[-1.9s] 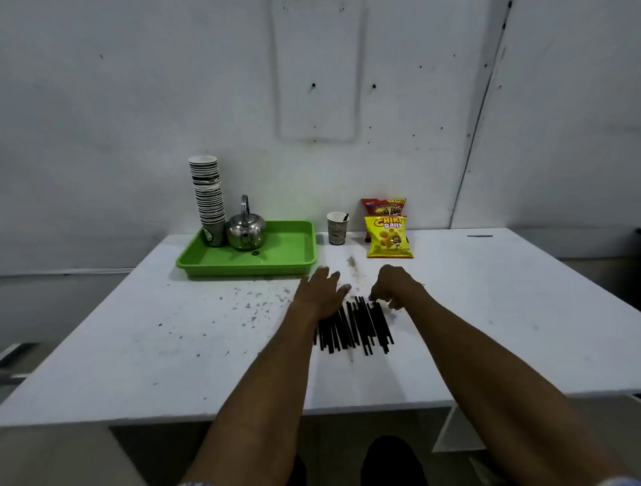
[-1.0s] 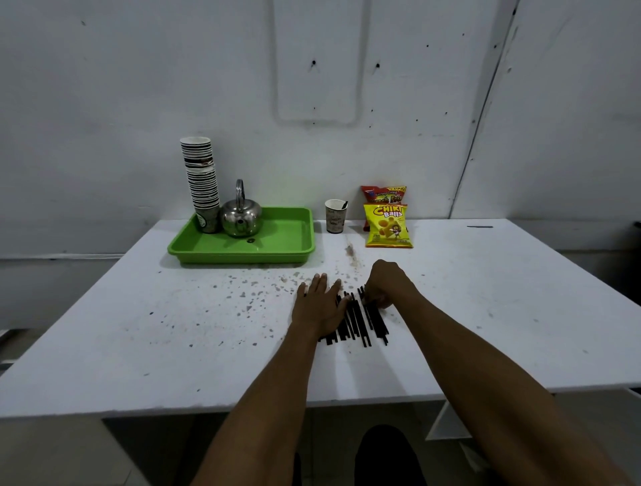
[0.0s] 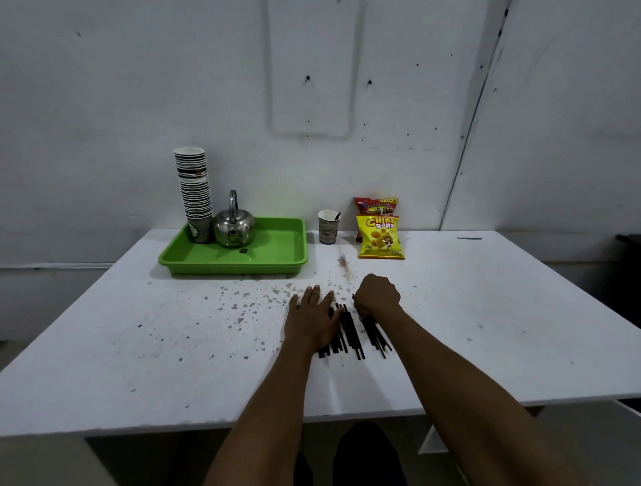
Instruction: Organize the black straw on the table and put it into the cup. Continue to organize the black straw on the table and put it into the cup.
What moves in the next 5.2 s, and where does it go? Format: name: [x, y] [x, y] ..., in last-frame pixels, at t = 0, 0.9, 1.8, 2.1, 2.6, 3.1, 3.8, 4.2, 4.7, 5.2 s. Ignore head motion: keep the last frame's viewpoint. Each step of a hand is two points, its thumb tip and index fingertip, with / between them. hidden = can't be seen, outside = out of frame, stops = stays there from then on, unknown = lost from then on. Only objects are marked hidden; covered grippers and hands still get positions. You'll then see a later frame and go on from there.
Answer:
bunch of black straws: [372, 329] [367, 301] [369, 281] [369, 265] [346, 177] [331, 205] [335, 215] stops
left hand: [339, 306]/[330, 290] [339, 305]/[329, 290] [339, 306]/[329, 291] [339, 289]/[331, 280] [332, 225]/[315, 204] [337, 227]/[318, 201] [334, 231]/[315, 205] [331, 252]/[321, 224] [326, 283]/[321, 263] [331, 310]/[318, 294]
right hand: [363, 302]/[367, 296] [366, 295]/[372, 291] [369, 280]/[367, 279] [368, 264]/[366, 265] [341, 181]/[342, 179] [328, 202]/[329, 199] [334, 192]/[336, 194] [342, 215]/[344, 212] [354, 282]/[359, 279] [345, 317]/[358, 305]

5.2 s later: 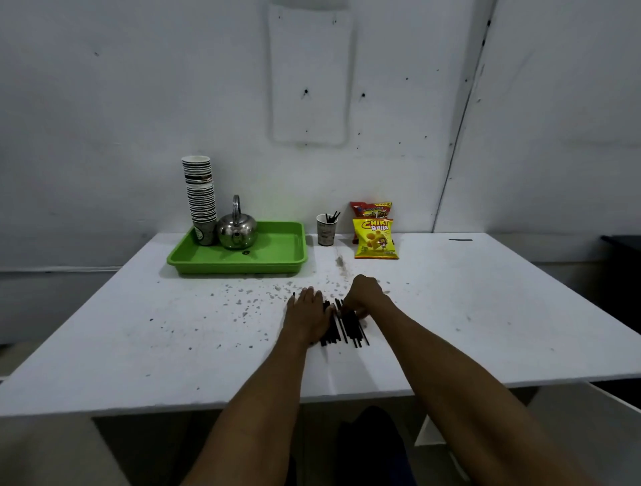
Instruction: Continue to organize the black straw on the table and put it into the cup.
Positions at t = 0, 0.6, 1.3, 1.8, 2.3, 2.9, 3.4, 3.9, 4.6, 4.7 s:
bunch of black straws: [352, 323] [356, 322] [360, 320] [357, 309] [346, 278] [348, 205] [333, 202] [325, 214] stops
left hand: [329, 305]/[317, 291] [327, 304]/[318, 289] [327, 303]/[315, 288] [328, 301]/[315, 287] [326, 302]/[314, 288] [323, 240]/[323, 227] [333, 225]/[318, 200] [332, 223]/[315, 203] [318, 259]/[315, 245] [311, 269]/[314, 258]
right hand: [342, 311]/[354, 299] [341, 316]/[354, 299] [351, 304]/[352, 301] [350, 294]/[352, 288] [342, 280]/[343, 278] [347, 205]/[348, 203] [331, 200]/[334, 199] [327, 202]/[326, 200] [331, 263]/[333, 269] [330, 268]/[331, 276]

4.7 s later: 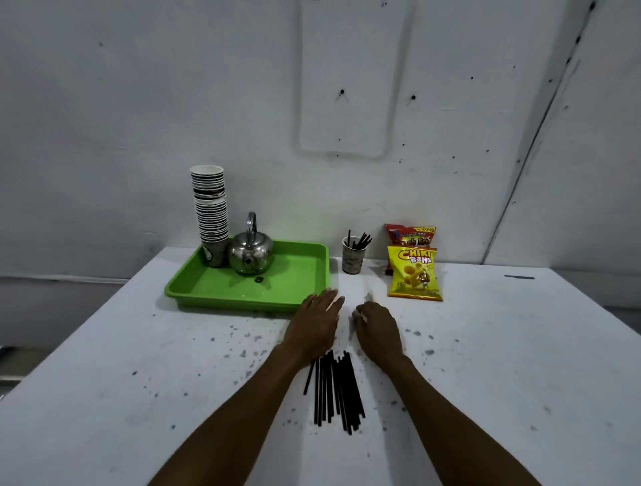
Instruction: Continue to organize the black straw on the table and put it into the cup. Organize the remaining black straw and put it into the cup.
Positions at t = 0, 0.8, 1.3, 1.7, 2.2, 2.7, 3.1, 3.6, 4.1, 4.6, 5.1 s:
bunch of black straws: [349, 391] [344, 360] [346, 358] [364, 375] [372, 336] [382, 348] [387, 347] [385, 332] [382, 341] [372, 340] [373, 337]
left hand: [334, 315]/[339, 299] [320, 364]/[319, 344] [321, 363]/[325, 345] [318, 359]/[322, 343] [319, 359]/[321, 345] [318, 357]/[321, 341] [330, 355]/[328, 332] [384, 369]/[382, 369] [376, 368]/[375, 375] [372, 363]/[374, 374] [375, 359]/[379, 357]
right hand: [358, 313]/[358, 321] [338, 371]/[342, 368] [354, 373]/[359, 363] [353, 369]/[352, 361] [368, 340]/[365, 339] [380, 328]/[369, 352] [377, 328]/[384, 364] [366, 319]/[372, 345] [385, 303]/[389, 301] [374, 314]/[366, 304] [372, 313]/[365, 297]

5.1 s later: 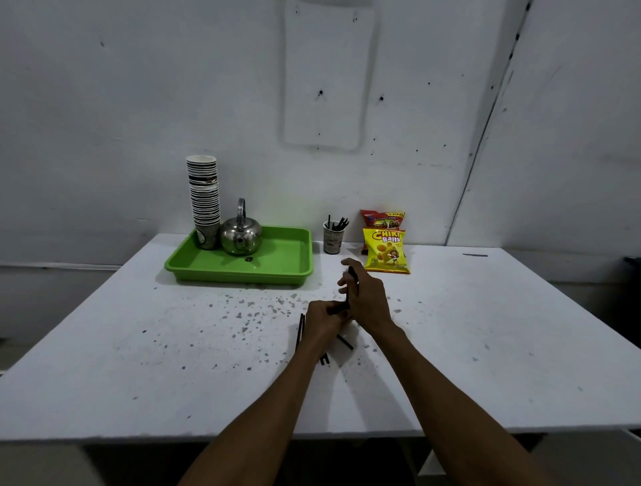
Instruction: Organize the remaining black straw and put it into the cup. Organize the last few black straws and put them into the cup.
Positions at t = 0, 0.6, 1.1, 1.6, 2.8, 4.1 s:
bunch of black straws: [350, 293] [345, 239] [342, 203] [332, 221] stops
bunch of black straws: [319, 345] [319, 345] [319, 345] [319, 345] [319, 345] [301, 326]
left hand: [352, 313]/[355, 312] [346, 259]/[346, 260] [343, 238]/[321, 211] [334, 232]/[317, 209] [293, 304]/[302, 292] [275, 325]/[283, 307]
right hand: [348, 275]/[343, 262] [344, 236]/[345, 230] [341, 201]/[344, 197] [331, 213]/[330, 213] [326, 299]/[335, 305] [321, 330]/[318, 322]

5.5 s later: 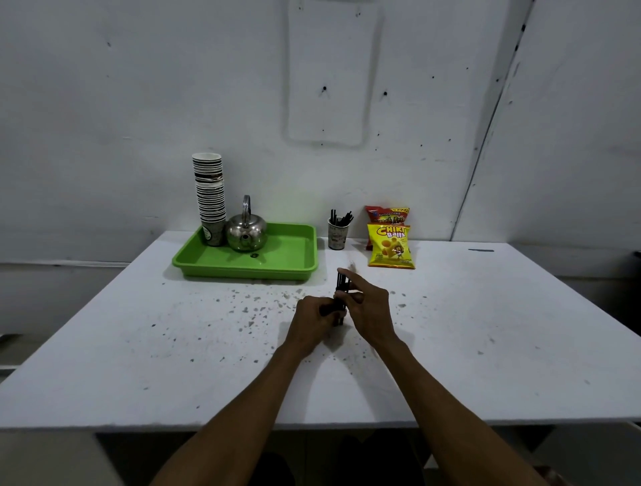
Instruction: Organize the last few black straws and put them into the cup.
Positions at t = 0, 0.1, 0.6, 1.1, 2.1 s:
bunch of black straws: [340, 298] [340, 298] [340, 298] [362, 225] [335, 227]
left hand: [339, 313]/[343, 318] [342, 312]/[344, 319] [342, 315]/[342, 319] [348, 255]/[340, 242] [341, 226]/[318, 200]
right hand: [342, 294]/[341, 270] [341, 288]/[342, 269] [338, 290]/[337, 285] [361, 208]/[363, 206] [337, 206]/[334, 213]

